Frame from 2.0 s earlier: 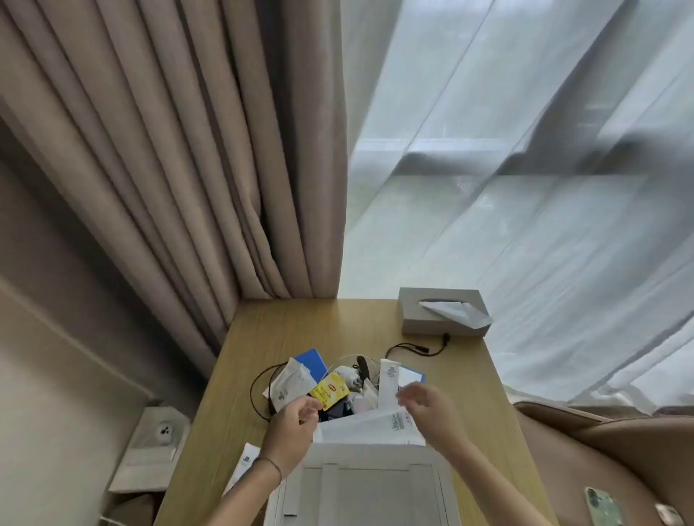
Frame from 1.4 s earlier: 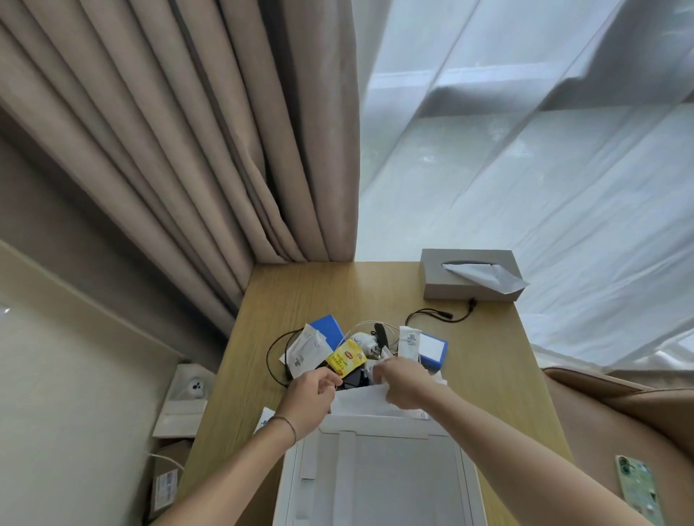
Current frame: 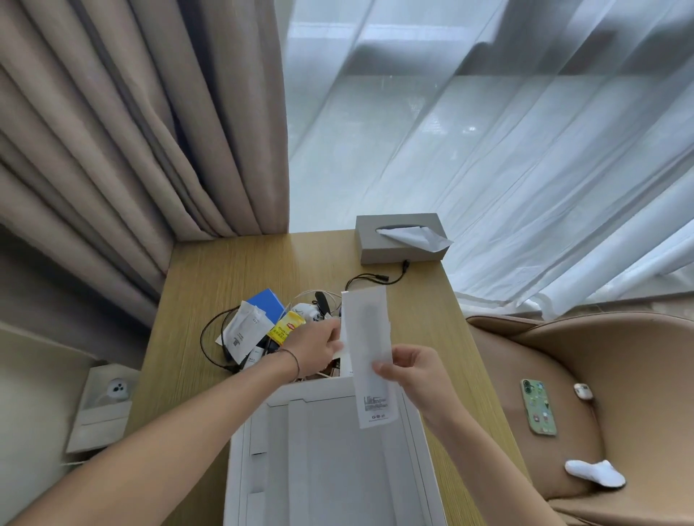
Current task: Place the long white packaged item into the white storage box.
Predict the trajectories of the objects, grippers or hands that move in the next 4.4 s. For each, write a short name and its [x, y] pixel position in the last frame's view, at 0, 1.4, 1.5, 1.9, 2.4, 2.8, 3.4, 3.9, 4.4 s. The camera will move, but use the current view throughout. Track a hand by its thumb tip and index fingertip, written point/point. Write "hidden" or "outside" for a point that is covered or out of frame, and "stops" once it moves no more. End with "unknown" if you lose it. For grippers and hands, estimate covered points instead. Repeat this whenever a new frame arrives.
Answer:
long white packet with printed label: [370, 356] [332, 453] [332, 454] [329, 463] [325, 475] stops
long white packet with logo: hidden [249, 443] [256, 457] [309, 483] [352, 465] [349, 466] stops
long narrow white packet: [351, 318] [351, 318] [351, 318] [351, 318] [351, 318] [351, 318] [351, 318] [351, 335] [358, 339]
left hand: [337, 341]/[333, 343] [256, 429]/[240, 405] [265, 442]/[247, 414] [316, 467]/[306, 436] [353, 456]/[343, 447] [353, 457]/[335, 457] [343, 388]/[337, 398] [317, 343]/[319, 348] [301, 346]/[305, 351]
right hand: [375, 366]/[370, 361] [328, 461]/[336, 465] [327, 462]/[342, 469] [348, 434]/[362, 456] [378, 435]/[374, 448] [385, 444]/[381, 455] [372, 353]/[367, 357] [352, 332]/[356, 329] [350, 329]/[366, 307]

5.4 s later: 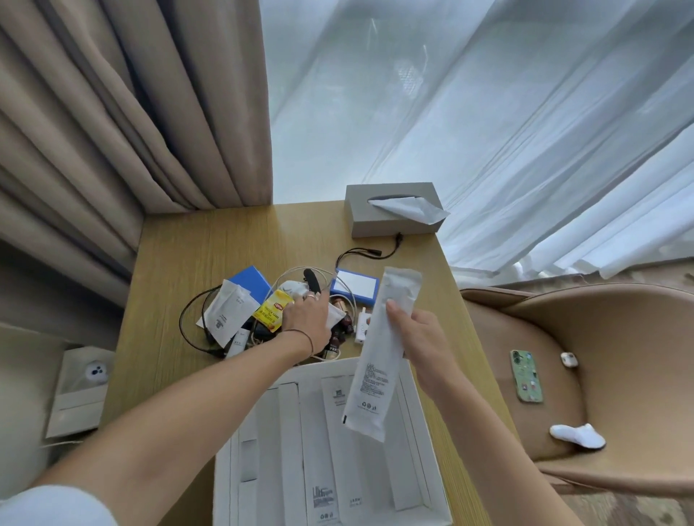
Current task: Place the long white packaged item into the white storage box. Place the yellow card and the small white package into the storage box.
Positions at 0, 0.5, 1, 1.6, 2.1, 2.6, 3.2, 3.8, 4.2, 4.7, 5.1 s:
long narrow white packet: [382, 354] [370, 410] [366, 426] [363, 440] [368, 442] [368, 446] stops
small translucent pouch: [331, 314] [313, 315] [281, 384] [285, 437] [293, 448] [325, 466] [331, 479] stops
left hand: [328, 325]/[325, 291] [323, 317]/[307, 296] [295, 389]/[272, 360] [296, 442]/[280, 413] [301, 452]/[286, 425] [330, 474]/[320, 446] [327, 482]/[322, 458] [287, 374]/[292, 358] [240, 338]/[244, 331] [218, 338]/[225, 329] [232, 316]/[219, 290]
right hand: [387, 303]/[374, 323] [371, 385]/[379, 393] [365, 400]/[362, 403] [364, 413]/[359, 405] [356, 420]/[351, 415] [363, 427]/[356, 416] [363, 427]/[353, 420] [330, 328]/[316, 333] [284, 330]/[278, 309] [278, 314]/[281, 320] [269, 294]/[273, 312]

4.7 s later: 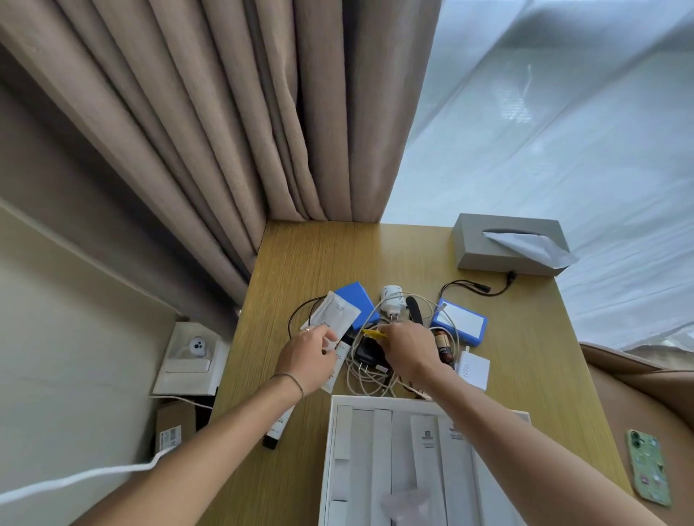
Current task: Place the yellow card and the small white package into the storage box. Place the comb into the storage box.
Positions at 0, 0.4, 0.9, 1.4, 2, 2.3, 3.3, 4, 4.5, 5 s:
yellow tea sachet: [374, 334] [386, 327] [405, 359] [409, 443] [411, 458] [412, 441] stops
small white sachet: [334, 316] [340, 313] [338, 315] [335, 317] [357, 375] [414, 441] outside stops
left hand: [329, 348]/[334, 340] [338, 327]/[329, 300] [340, 325]/[326, 309] [337, 319]/[334, 318] [362, 376]/[365, 370] [421, 444]/[417, 423] [471, 522]/[462, 473] [362, 371]/[369, 356] [325, 330]/[330, 315] [323, 325]/[328, 315]
right hand: [385, 335]/[384, 341] [388, 317]/[388, 335] [411, 345]/[411, 368] [416, 443]/[407, 442] [415, 452]/[435, 465] [453, 434]/[472, 458] [482, 450]/[472, 451] [428, 360]/[417, 366] [404, 344]/[395, 349] [452, 358]/[441, 361]

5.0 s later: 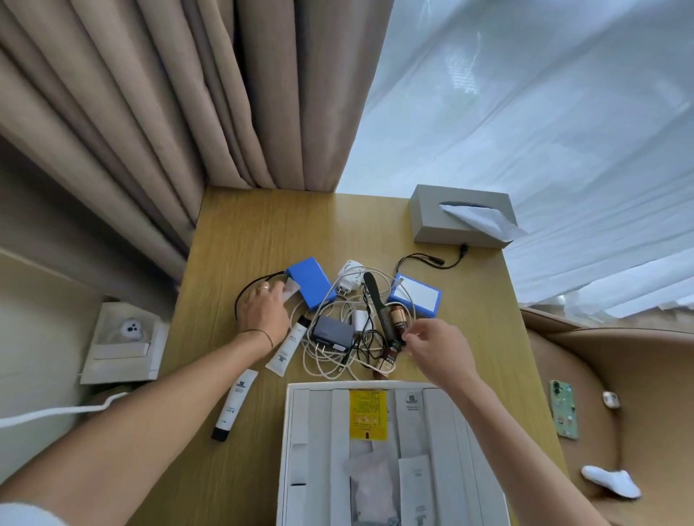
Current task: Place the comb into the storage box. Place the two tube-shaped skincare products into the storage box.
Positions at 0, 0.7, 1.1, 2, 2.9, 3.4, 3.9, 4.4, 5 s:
small white sachet: [285, 291] [305, 310] [327, 338] [424, 432] [404, 430] stops
black comb: [381, 310] [377, 301] [378, 315] [488, 387] [445, 489] [419, 478] stops
left hand: [275, 306]/[281, 294] [310, 296]/[312, 309] [332, 319]/[338, 325] [412, 453]/[418, 438] [393, 435]/[390, 440] [371, 432]/[377, 438] [370, 425]/[377, 425] [248, 393]/[256, 398] [219, 407]/[224, 401]
right hand: [410, 336]/[400, 339] [382, 304]/[380, 297] [365, 306]/[370, 304] [488, 362]/[490, 373] [438, 459]/[444, 476] [427, 460]/[422, 466] [403, 411]/[414, 430] [305, 339]/[290, 343] [287, 344]/[278, 330]

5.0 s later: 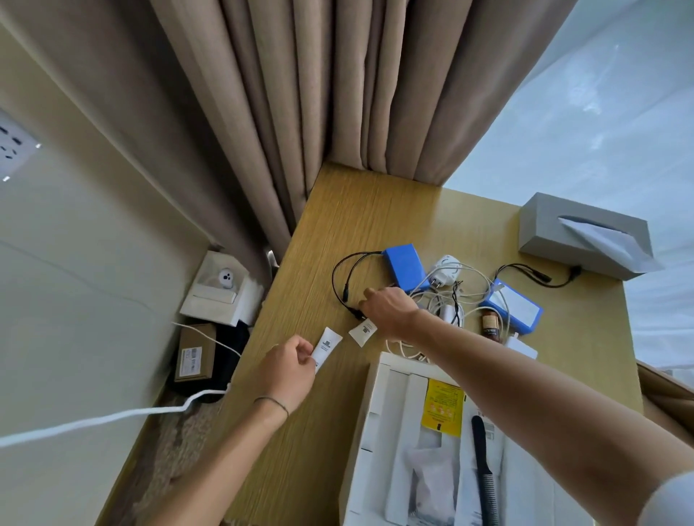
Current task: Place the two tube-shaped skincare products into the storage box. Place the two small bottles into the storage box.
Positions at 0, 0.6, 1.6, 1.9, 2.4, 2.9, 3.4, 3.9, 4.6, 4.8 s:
white tube with black cap: [367, 329] [391, 323] [391, 411] [391, 416] [386, 448] stops
white tube with black cap: [322, 350] [321, 348] [331, 354] [357, 371] [403, 416] [402, 415] [396, 413] [412, 421] stops
left hand: [308, 357]/[314, 353] [318, 365]/[315, 354] [347, 374]/[335, 356] [375, 392]/[363, 364] [416, 416]/[408, 397] [380, 388]/[377, 366] [369, 385]/[370, 368] [422, 342]/[431, 332] [479, 343]/[482, 341] [474, 340]/[478, 344]
right hand: [373, 319]/[367, 305] [379, 339]/[393, 326] [391, 406]/[398, 426] [398, 397]/[405, 412] [418, 412]/[409, 430] [391, 416]/[420, 438] [385, 422]/[412, 443] [482, 346]/[483, 356] [513, 372]/[519, 346] [512, 366]/[521, 349]

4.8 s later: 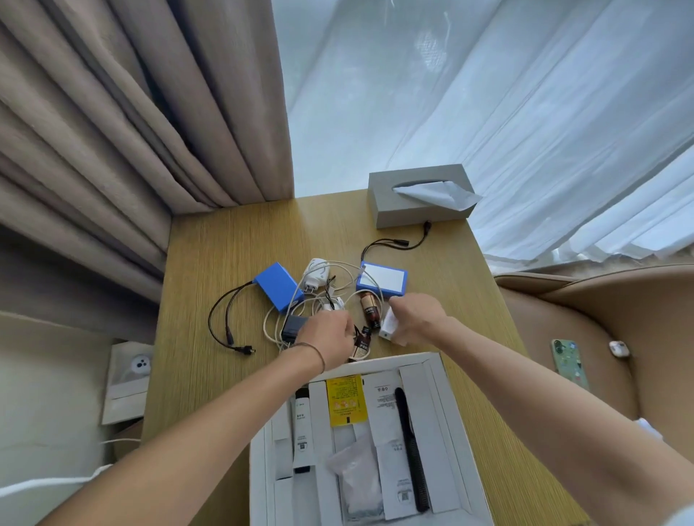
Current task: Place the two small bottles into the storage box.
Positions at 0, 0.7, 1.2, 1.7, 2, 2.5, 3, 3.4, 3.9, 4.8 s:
white USB charger block: [390, 323] [408, 335] [359, 415] [339, 410] stops
small amber bottle: [362, 341] [357, 323] [352, 308] [288, 345] [276, 373] [270, 381] [276, 418] [301, 484] outside [313, 515]
small amber bottle: [370, 310] [370, 310] [370, 310] [370, 310] [370, 310] [370, 313] [359, 312] [352, 324] [368, 392] [349, 464]
left hand: [343, 330]/[351, 330] [370, 336]/[356, 329] [359, 294]/[343, 304] [278, 325]/[285, 341] [269, 350]/[279, 367] [259, 361]/[273, 375] [279, 408]/[276, 399] [314, 476]/[311, 448] [311, 497]/[305, 487] [300, 482]/[302, 479]
right hand: [395, 334]/[397, 315] [406, 343]/[427, 339] [357, 445]/[372, 421] [354, 424]/[351, 411] [324, 400]/[337, 396] [369, 299]/[371, 304] [355, 304]/[362, 308] [347, 328]/[360, 321] [362, 401]/[377, 380] [337, 463]/[347, 456]

